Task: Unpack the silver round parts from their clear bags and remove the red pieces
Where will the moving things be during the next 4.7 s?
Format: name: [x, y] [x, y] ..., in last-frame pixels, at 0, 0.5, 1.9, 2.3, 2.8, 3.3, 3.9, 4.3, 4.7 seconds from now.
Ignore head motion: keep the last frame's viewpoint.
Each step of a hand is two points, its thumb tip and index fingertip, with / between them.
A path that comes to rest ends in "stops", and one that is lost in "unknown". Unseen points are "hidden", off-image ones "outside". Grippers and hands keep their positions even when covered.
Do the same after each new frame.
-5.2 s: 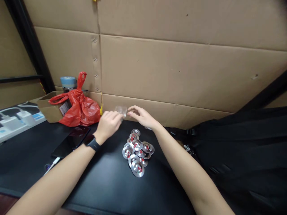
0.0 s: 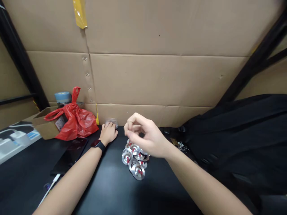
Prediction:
small clear plastic bag: hidden [146, 128] [142, 137] [141, 143] [142, 135] [132, 126] [112, 124] stops
stack of clear plastic bags: [112, 122] [112, 122] [112, 122] [112, 122] [112, 122] [113, 126] [110, 127] stops
right hand: [129, 136]/[132, 133] [140, 135]/[135, 135] [143, 135]/[144, 138] [141, 139]/[143, 143] [144, 129]/[146, 132] [134, 121]/[135, 124] [112, 120]/[111, 121] [112, 122]/[113, 122] [116, 123]/[113, 121]

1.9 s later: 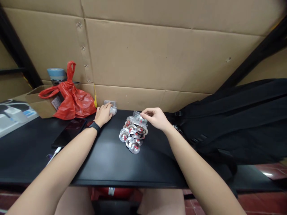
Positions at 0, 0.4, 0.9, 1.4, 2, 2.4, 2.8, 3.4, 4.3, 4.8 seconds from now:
small clear plastic bag: [139, 118] [138, 123] [139, 115] [130, 107] [110, 106] [110, 107] [109, 106] hidden hidden hidden
silver round part: hidden hidden hidden [129, 120] hidden hidden hidden [130, 120] [130, 116] [133, 115]
left hand: [111, 114]/[113, 106] [112, 113]/[113, 107] [112, 113]/[113, 107] [110, 114]/[112, 107] [109, 114]/[106, 104] [112, 115]/[109, 110] [109, 112]/[110, 115] [109, 113]/[114, 107] [131, 116]/[130, 116] [130, 115]/[129, 116]
right hand: [140, 115]/[141, 118] [138, 119]/[140, 123] [142, 109]/[144, 113] [133, 102]/[133, 105] [110, 102]/[109, 103] [110, 105]/[111, 105] [114, 106]/[111, 104] [135, 123]/[127, 119] [131, 122]/[129, 113] [132, 121]/[138, 113]

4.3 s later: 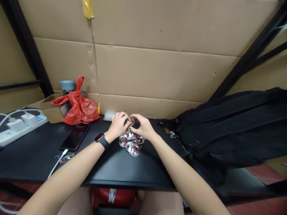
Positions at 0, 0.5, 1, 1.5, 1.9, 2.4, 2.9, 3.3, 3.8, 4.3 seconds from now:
silver round part: [131, 121] [133, 121] [132, 122] [132, 122] [133, 122] [145, 121] [148, 124] [145, 124] hidden hidden
silver round part: hidden hidden hidden hidden hidden [127, 129] [127, 129] [126, 129] [133, 122] [134, 118]
small red piece: hidden [132, 122] [130, 123] [130, 124] [129, 124] [116, 124] hidden hidden hidden hidden
left hand: [131, 122]/[130, 122] [130, 121]/[129, 122] [129, 122]/[128, 123] [128, 123]/[127, 123] [128, 123]/[127, 123] [115, 123]/[114, 124] [122, 127]/[129, 127] [125, 126]/[127, 128] [131, 123]/[131, 119] [131, 121]/[131, 119]
right hand: [132, 127]/[130, 118] [132, 125]/[138, 118] [131, 126]/[136, 119] [131, 127]/[135, 119] [131, 127]/[135, 120] [142, 126]/[143, 119] [145, 128]/[145, 125] [142, 125]/[141, 123] [129, 130]/[128, 120] [132, 124]/[132, 115]

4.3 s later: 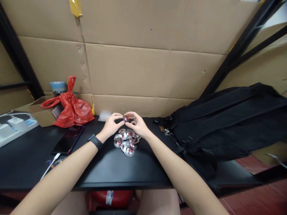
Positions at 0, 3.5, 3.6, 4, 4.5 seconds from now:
silver round part: hidden [126, 134] [129, 130] [124, 123] [122, 124]
right hand: [126, 124]/[126, 115] [128, 133]/[127, 133] [128, 129]/[127, 130] [127, 120]/[128, 121] [122, 126]/[124, 123]

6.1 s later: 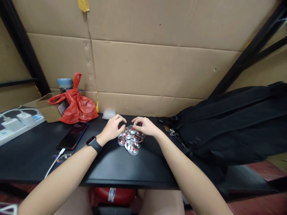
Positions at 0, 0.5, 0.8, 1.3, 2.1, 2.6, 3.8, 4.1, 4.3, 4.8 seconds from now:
silver round part: [132, 130] [129, 122] [128, 120] [145, 123] [146, 123] [145, 125] hidden hidden hidden hidden
silver round part: hidden hidden hidden [130, 133] [130, 133] [128, 134] [129, 122] [145, 119] [145, 125] hidden
small red piece: [133, 130] [129, 122] [127, 118] [117, 124] [117, 124] hidden hidden hidden hidden hidden
small red piece: hidden hidden hidden hidden hidden hidden [127, 122] [119, 123] [118, 125] hidden
left hand: [125, 126]/[126, 124] [128, 124]/[128, 123] [123, 120]/[123, 121] [116, 122]/[115, 124] [117, 126]/[118, 123] [118, 125]/[120, 124] [124, 123]/[124, 123] [116, 123]/[116, 124] [116, 124]/[116, 125] [120, 126]/[122, 126]
right hand: [133, 127]/[134, 128] [128, 122]/[131, 125] [128, 123]/[131, 119] [144, 125]/[145, 122] [144, 126]/[142, 124] [127, 131]/[123, 133] [128, 126]/[127, 119] [143, 123]/[141, 119] [145, 125]/[144, 124] [139, 133]/[140, 132]

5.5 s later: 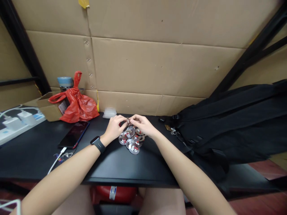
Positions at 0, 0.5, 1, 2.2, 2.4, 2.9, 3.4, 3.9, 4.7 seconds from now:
silver round part: [130, 122] [130, 124] [146, 119] hidden hidden hidden hidden hidden hidden
silver round part: hidden hidden [140, 132] [139, 131] [141, 131] [141, 130] [136, 116] [129, 117] [137, 118]
small red piece: [128, 121] [123, 122] [119, 122] hidden hidden hidden hidden hidden hidden
small red piece: hidden hidden hidden hidden [142, 131] [138, 123] [135, 114] [129, 115] [122, 119]
left hand: [128, 123]/[129, 124] [127, 124]/[127, 125] [117, 122]/[117, 122] [118, 123]/[119, 121] [117, 123]/[121, 122] [119, 124]/[122, 123] [127, 127]/[132, 124] [129, 121]/[130, 119] [121, 119]/[121, 120]
right hand: [130, 122]/[131, 123] [128, 131]/[127, 119] [144, 124]/[144, 119] [141, 136]/[135, 131] [143, 130]/[137, 125] [142, 131]/[141, 132] [136, 116]/[136, 116] [129, 120]/[129, 121] [133, 124]/[137, 117]

